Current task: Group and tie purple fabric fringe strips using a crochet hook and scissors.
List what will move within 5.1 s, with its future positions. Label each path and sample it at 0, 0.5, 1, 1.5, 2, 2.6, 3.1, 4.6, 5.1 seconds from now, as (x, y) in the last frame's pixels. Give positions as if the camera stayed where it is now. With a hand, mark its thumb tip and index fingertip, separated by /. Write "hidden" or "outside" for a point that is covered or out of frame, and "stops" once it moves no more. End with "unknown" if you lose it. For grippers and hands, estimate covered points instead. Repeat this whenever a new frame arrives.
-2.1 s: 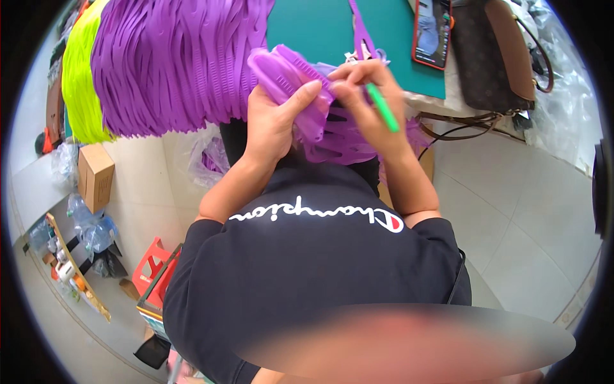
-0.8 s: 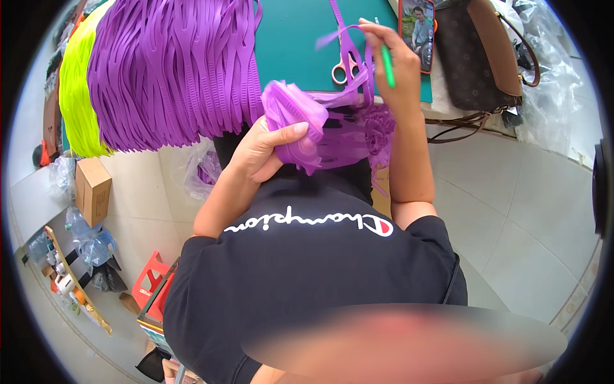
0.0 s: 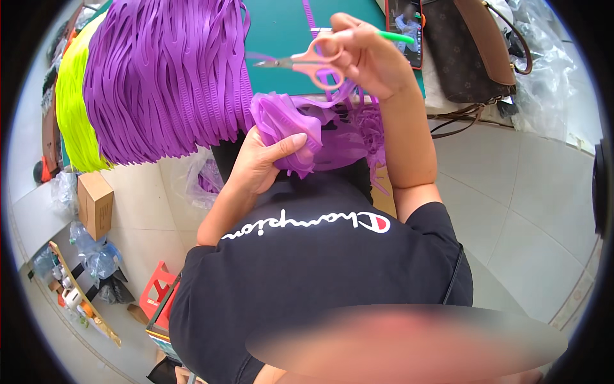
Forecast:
bunch of purple strips: (291, 130) (275, 125) (269, 116) (266, 116) (273, 129) (273, 114) (276, 115) (271, 109) (270, 113)
green-handled crochet hook: (384, 36) (356, 26) (349, 102) (343, 128) (373, 4) (346, 153) (368, 111) (365, 123) (357, 112)
small pink-handled scissors: (307, 63) (320, 38) (332, 17) stops
left hand: (302, 136)/(302, 117) (285, 121)/(284, 106) (286, 111)/(284, 97) (289, 117)/(286, 108) (295, 139)/(297, 134) (285, 99)/(286, 98) (287, 107)/(287, 105) (288, 108)/(288, 96) (290, 111)/(289, 98)
right hand: (340, 34)/(349, 36) (340, 6)/(352, 11) (317, 106)/(311, 97) (318, 104)/(316, 99) (353, 11)/(349, 14) (309, 131)/(309, 121) (330, 101)/(335, 99) (328, 109)/(322, 108) (329, 104)/(322, 102)

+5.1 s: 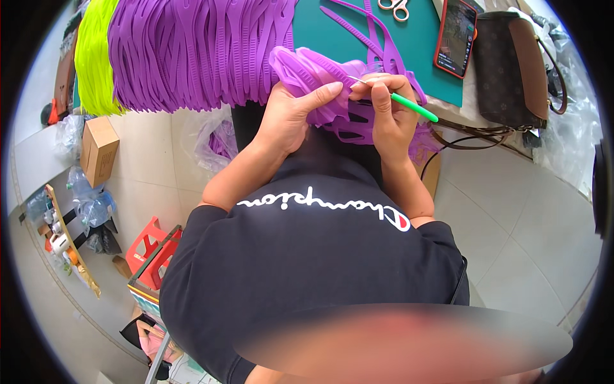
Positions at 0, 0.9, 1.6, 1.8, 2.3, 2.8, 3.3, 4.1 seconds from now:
bunch of purple strips: (315, 82) (322, 98) (314, 80) (306, 80) (354, 116) (324, 102) (316, 80) (315, 80)
green-handled crochet hook: (405, 103) (456, 7) (379, 138) (380, 114) (471, 132) (421, 65) (409, 86) (415, 87)
left hand: (336, 84)/(336, 71) (333, 129)/(336, 115) (330, 68)/(331, 74) (329, 71)/(327, 75) (314, 96)/(313, 76) (301, 87)/(312, 75) (334, 78)/(336, 63) (335, 83)/(338, 69)
right hand: (379, 87)/(370, 84) outside (346, 101)/(349, 93) (356, 97)/(359, 93) (443, 137)/(462, 124) (399, 26)/(394, 27) (388, 71)/(372, 77) (392, 75)/(374, 78)

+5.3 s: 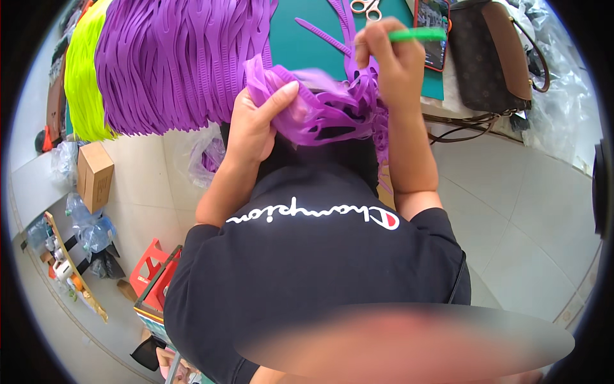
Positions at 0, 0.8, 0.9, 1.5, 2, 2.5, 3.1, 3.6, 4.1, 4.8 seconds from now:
bunch of purple strips: (299, 104) (296, 94) (296, 89) (299, 99) (310, 123) (299, 95) (291, 96) (302, 95) (299, 83) (293, 82)
green-handled crochet hook: (411, 36) (362, 144) (355, 147) (397, 119) (432, 58) (392, 96) (373, 117) (417, 19) (367, 142) (387, 102)
left hand: (297, 93)/(302, 88) (310, 77)/(310, 81) (312, 78)/(312, 83) (308, 97)/(300, 75) (276, 95)/(300, 94) (310, 94)/(310, 79) (312, 99)/(311, 82) (307, 112)/(311, 102) (313, 71)/(316, 77) (300, 72)/(300, 73)
right hand: (363, 31)/(357, 36) (316, 117)/(327, 105) (317, 113)/(330, 104) (344, 112)/(376, 115) (412, 34)/(415, 40) (361, 88)/(343, 94) (348, 86)/(343, 87) (390, 13)/(378, 19) (329, 107)/(334, 99) (342, 92)/(343, 94)

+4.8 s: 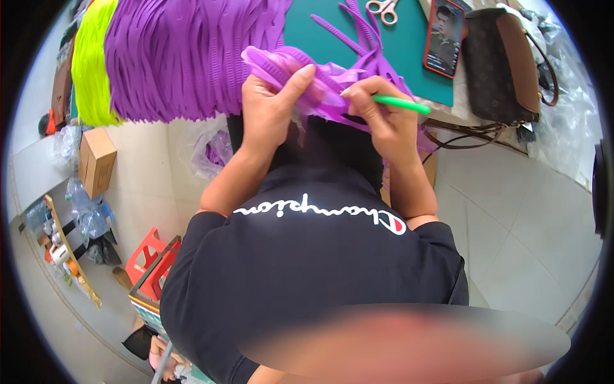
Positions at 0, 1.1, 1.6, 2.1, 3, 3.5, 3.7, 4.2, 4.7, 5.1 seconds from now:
bunch of purple strips: (302, 79) (313, 100) (309, 84) (306, 84) (318, 75) (317, 79) (323, 81) (360, 96) (345, 99) (341, 100)
green-handled crochet hook: (395, 103) (402, 87) (393, 95) (391, 102) (374, 132) (361, 122) (409, 110) (421, 88) (430, 70) (396, 137)
left hand: (310, 69)/(310, 70) (309, 107)/(310, 84) (327, 99)/(321, 66) (325, 100)/(318, 67) (312, 69)/(313, 65) (307, 69)/(303, 68) (306, 72)/(302, 69) (293, 102)/(287, 97) (268, 101)/(264, 96) (256, 93)/(253, 85)
right hand: (351, 91)/(352, 93) (367, 66)/(354, 58) (365, 91)/(354, 93) (356, 93)/(351, 93) (333, 97)/(340, 89) (334, 95)/(338, 92) (352, 91)/(353, 95) (465, 105)/(471, 101) (401, 36)/(414, 43) (388, 135)/(399, 123)

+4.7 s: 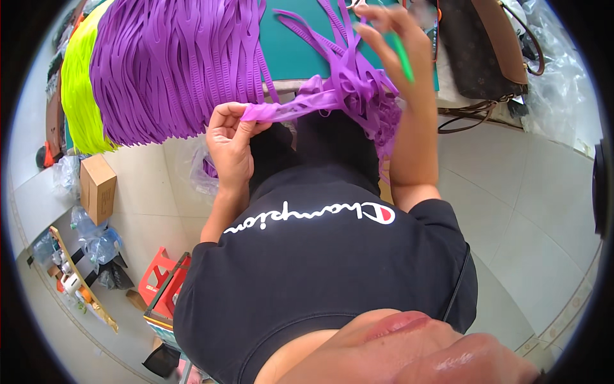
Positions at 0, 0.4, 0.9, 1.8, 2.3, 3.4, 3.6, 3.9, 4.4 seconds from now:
bunch of purple strips: (321, 98) (320, 100) (334, 113) (337, 141) (320, 131) (312, 106) (342, 105) (308, 114) (302, 113)
green-handled crochet hook: (401, 55) (384, 128) (441, 150) (393, 114) (387, 120) (406, 158) (447, 168) (380, 120) (406, 120)
left hand: (246, 112)/(242, 108) (231, 107)/(228, 100) (238, 130)/(234, 122) (328, 143)/(321, 92) (314, 170)/(330, 126) (293, 112)/(318, 88) (307, 127)/(304, 89) (277, 114)/(308, 84) (300, 111)/(302, 106)
right hand: (366, 25)/(380, 30) (376, 128)/(385, 114) (415, 149)/(430, 141) (340, 108)/(365, 107) (356, 99)/(365, 103) (342, 125)/(387, 132) (395, 118)/(430, 133) (331, 95)/(369, 102) (389, 80)/(374, 89)

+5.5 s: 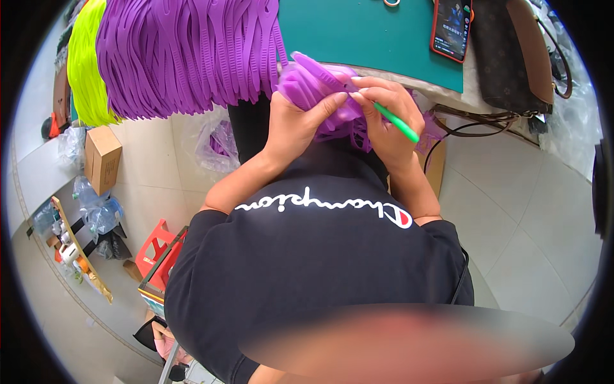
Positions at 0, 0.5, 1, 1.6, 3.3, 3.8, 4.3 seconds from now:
bunch of purple strips: (319, 93) (339, 111) (322, 98) (331, 102) (322, 140) (367, 159) (341, 146)
green-handled crochet hook: (391, 119) (485, 51) (392, 145) (400, 118) hidden hidden hidden
left hand: (343, 95)/(342, 83) (350, 118)/(351, 117) (337, 77)/(340, 80) (347, 100)/(348, 95) (319, 137)/(339, 133) (371, 172)/(383, 174) (347, 149)/(366, 146)
right hand: (363, 90)/(370, 88) (459, 47)/(455, 44) (359, 110)/(364, 102) (363, 98)/(373, 95) unknown

